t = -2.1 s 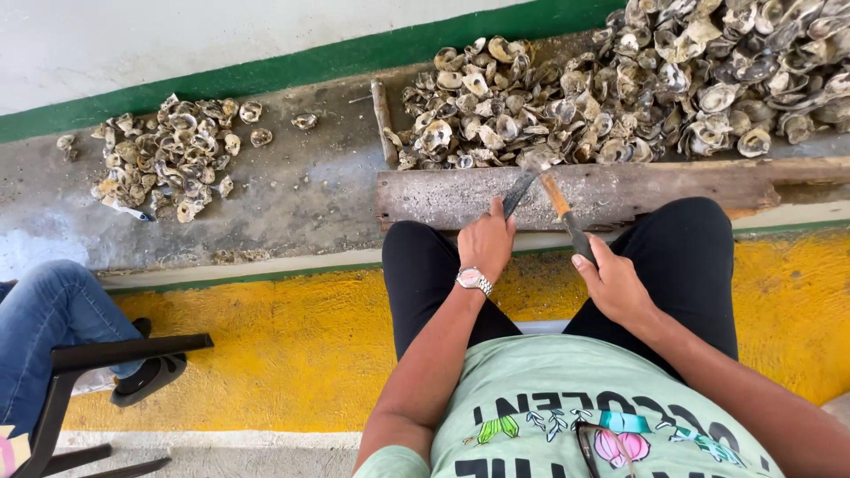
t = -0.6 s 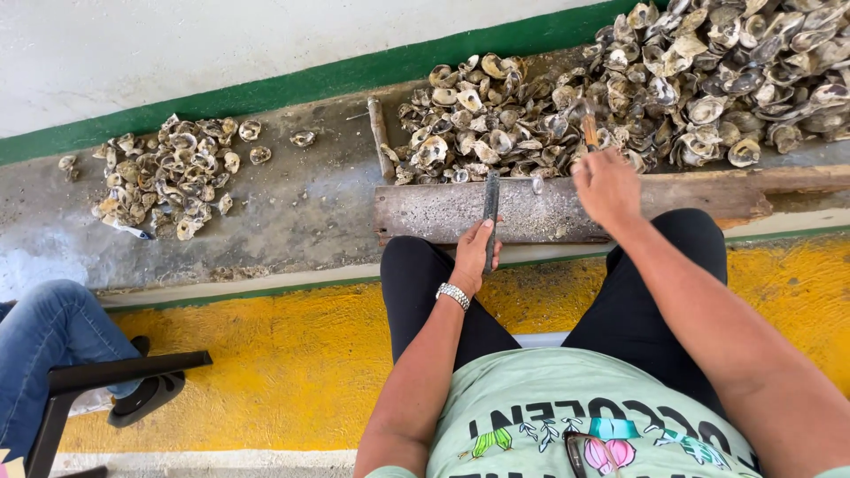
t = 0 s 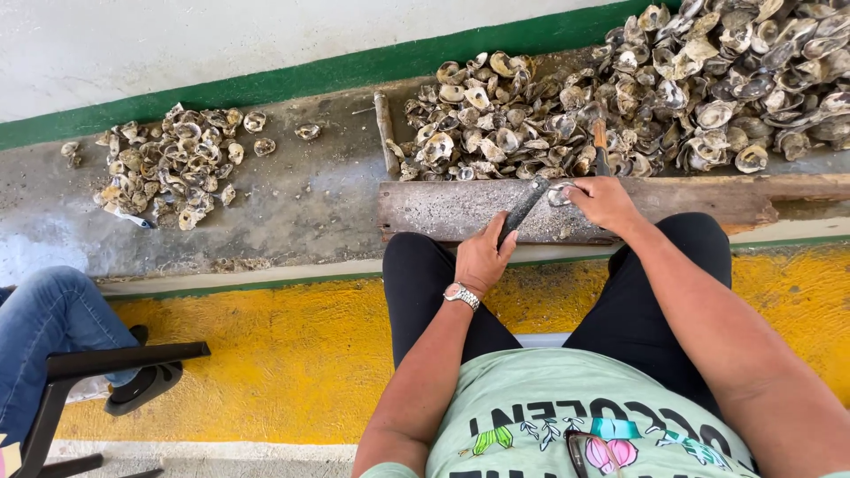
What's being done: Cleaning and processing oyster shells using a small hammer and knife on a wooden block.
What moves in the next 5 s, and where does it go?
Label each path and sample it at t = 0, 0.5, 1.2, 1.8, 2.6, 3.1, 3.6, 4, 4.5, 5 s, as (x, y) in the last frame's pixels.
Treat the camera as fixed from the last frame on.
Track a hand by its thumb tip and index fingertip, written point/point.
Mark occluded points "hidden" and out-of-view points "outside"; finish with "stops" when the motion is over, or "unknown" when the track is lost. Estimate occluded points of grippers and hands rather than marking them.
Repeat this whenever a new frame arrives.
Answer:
dark flat knife tool: (522, 210) (461, 196) (481, 212) (481, 213) (481, 214) (479, 214) (479, 213) (477, 212) (470, 207) (488, 206)
small gray-white oyster shell: (559, 195) (566, 175) (512, 186) hidden hidden hidden hidden hidden hidden hidden
round gray oyster shell: hidden hidden hidden hidden hidden hidden hidden (584, 126) (524, 198) (523, 196)
left hand: (515, 233)/(505, 210) (469, 214)/(472, 212) (485, 224)/(494, 233) (485, 224)/(493, 236) (484, 227)/(492, 233) (482, 229)/(491, 235) (482, 230)/(490, 237) (480, 227)/(488, 235) (478, 222)/(481, 232) (494, 224)/(482, 221)
right hand: (566, 190)/(577, 201) (576, 179)/(577, 185) (518, 172)/(525, 175) (516, 187)/(511, 192) (586, 181)/(583, 185) (573, 146)/(576, 128) (568, 137)/(572, 121) (579, 133)/(586, 123) (537, 197)/(533, 193) (612, 194)/(635, 168)

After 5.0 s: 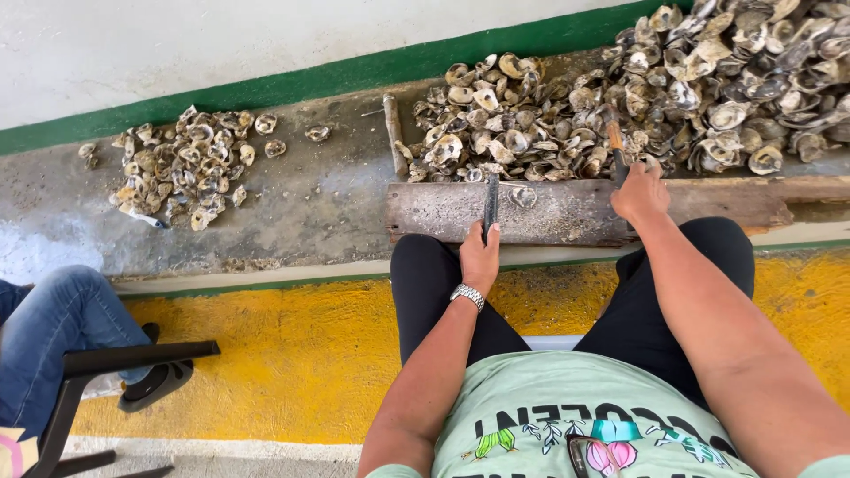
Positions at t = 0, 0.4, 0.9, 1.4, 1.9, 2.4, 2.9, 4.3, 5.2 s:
hammer with orange and black handle: (618, 155) (636, 133) (606, 200) (593, 215) (583, 223) (580, 222) (576, 222) (570, 227) (602, 164)
dark flat knife tool: (490, 207) (497, 209) (510, 210) (518, 205) stops
left hand: (496, 224)/(485, 222) (501, 227)/(490, 221) (511, 229)/(496, 217) stops
right hand: (616, 194)/(638, 168) (615, 158)/(616, 169) (596, 239)/(601, 229) (589, 251)/(600, 229) (585, 257)/(600, 228) (583, 259)/(598, 228) (581, 257)/(597, 227) (579, 260)/(593, 228) (616, 195)/(622, 168)

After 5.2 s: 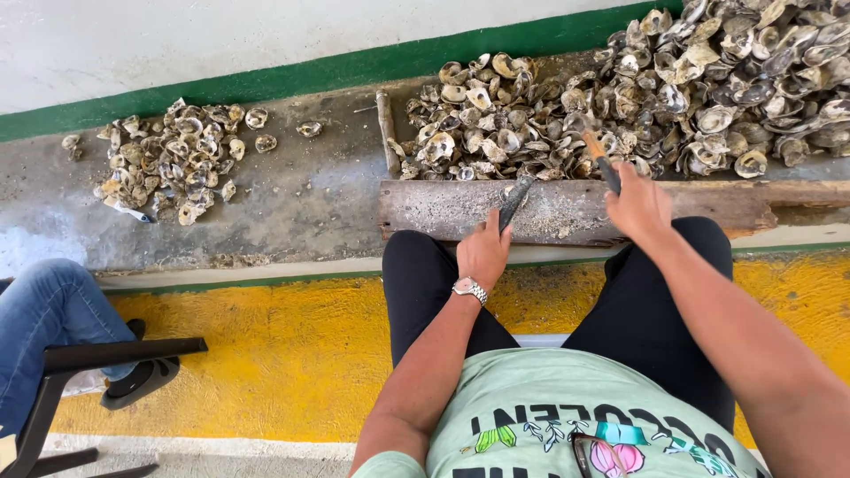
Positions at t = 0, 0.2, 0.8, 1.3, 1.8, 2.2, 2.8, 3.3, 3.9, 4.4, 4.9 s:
dark flat knife tool: (513, 203) (508, 205) (539, 218) (500, 203) (491, 202) (489, 206) (500, 209) (506, 214) (502, 206) stops
round gray oyster shell: hidden hidden (566, 206) (581, 207) (383, 108) hidden hidden hidden hidden hidden hidden
small cream oyster shell: hidden hidden hidden hidden hidden hidden hidden hidden (572, 144) (527, 200) (527, 200)
left hand: (510, 227)/(494, 211) (509, 225)/(493, 210) (530, 241)/(521, 217) (502, 221)/(491, 212) (496, 220)/(488, 222) (495, 221)/(484, 219) (503, 227)/(494, 225) (508, 232)/(496, 225) (506, 224)/(497, 220) (495, 225)/(482, 217) (499, 228)/(485, 218)
right hand: (611, 195)/(618, 168) (616, 187)/(625, 158) (571, 189)/(566, 195) (585, 195)/(586, 198) (430, 98)/(428, 114) (495, 209)/(498, 219) (595, 145)/(589, 147) (534, 143)/(532, 128) (581, 138)/(580, 136) (572, 198)/(570, 195) (604, 195)/(615, 193)

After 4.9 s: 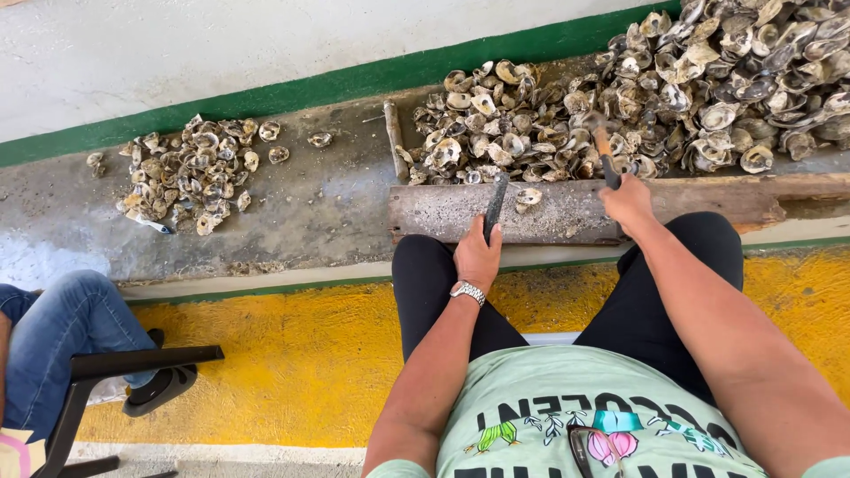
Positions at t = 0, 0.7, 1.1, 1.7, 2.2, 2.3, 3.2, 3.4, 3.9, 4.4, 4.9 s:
hammer with orange and black handle: (607, 161) (600, 177) (583, 183) (556, 222) (538, 212) (533, 213) (532, 218) (531, 216) (535, 215) (541, 218) (543, 220)
right hand: (601, 193)/(612, 190) (588, 210)/(590, 213) (579, 220)/(584, 221) (574, 252)/(577, 263) (566, 242)/(572, 254) (564, 243)/(568, 252) (561, 244)/(569, 252) (560, 246)/(557, 237) (561, 245)/(561, 245) (565, 245)/(571, 255) (565, 251)/(568, 256)

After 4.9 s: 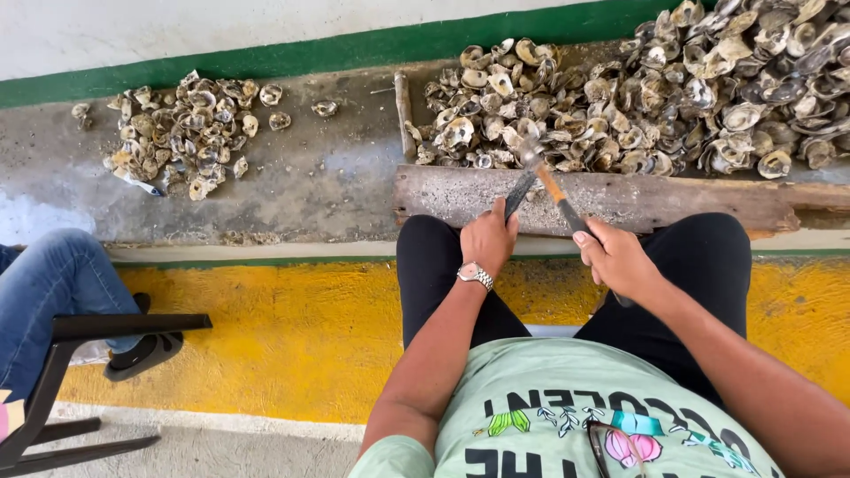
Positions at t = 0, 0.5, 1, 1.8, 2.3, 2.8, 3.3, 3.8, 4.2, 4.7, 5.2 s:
hammer with orange and black handle: (563, 204) (564, 199) (557, 214) (570, 214) (635, 151) (613, 160) stops
dark flat knife tool: (518, 191) (521, 190) (522, 200) (520, 195) (518, 198) (547, 202) (538, 195) (511, 191) (507, 200) stops
small cream oyster shell: (537, 185) (537, 185) (537, 185) (537, 185) (537, 185) (585, 190) (588, 184) (580, 181) (578, 195) (146, 13) hidden
left hand: (516, 215)/(501, 206) (517, 214)/(503, 200) (522, 218)/(508, 206) (518, 216)/(503, 202) (516, 217)/(504, 206) (534, 228)/(526, 204) (532, 219)/(522, 196) (512, 212)/(500, 202) (507, 214)/(504, 225) stops
right hand: (577, 239)/(579, 244) (581, 237)/(577, 228) (575, 247)/(570, 235) (585, 244)/(585, 254) (630, 175)/(645, 173) (585, 180)/(577, 179) (590, 177)/(585, 174) (584, 176)/(577, 166) (581, 186)/(577, 185) (433, 106)/(428, 109) (645, 145)/(639, 144)

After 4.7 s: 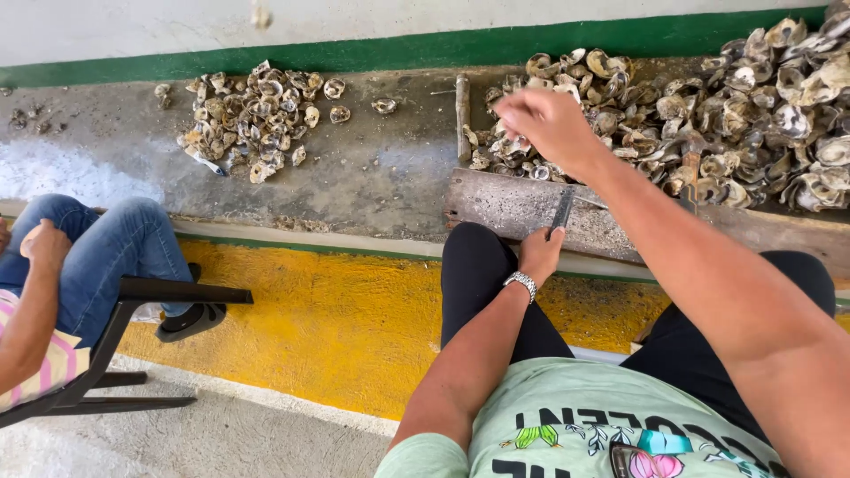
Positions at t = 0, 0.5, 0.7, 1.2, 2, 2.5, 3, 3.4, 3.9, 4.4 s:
hammer with orange and black handle: (688, 189) (688, 189) (688, 189) (688, 189) (688, 189) (688, 189) (688, 189) (684, 176) (751, 178) (705, 242)
dark flat knife tool: (560, 215) (560, 210) (559, 212) (558, 216) (562, 211) (555, 214) (528, 206) (536, 200) (545, 205) (546, 210)
oval white oyster shell: hidden hidden hidden hidden hidden hidden (585, 139) (577, 196) stops
left hand: (561, 227)/(559, 242) (559, 226)/(554, 241) (560, 227)/(553, 244) (559, 230)/(554, 248) (564, 228)/(558, 240) (558, 231)/(553, 242) (538, 221)/(537, 226) (543, 219)/(535, 217) (549, 224)/(538, 221) (550, 228)/(538, 222)
right hand: (504, 114)/(498, 116) (724, 168)/(717, 167) (713, 181)/(708, 174) (812, 199)/outside (834, 224)/outside (728, 159)/(727, 143) (592, 154)/(593, 154) (619, 209)/(632, 192) (704, 199)/(709, 199) (664, 250)/(664, 255)

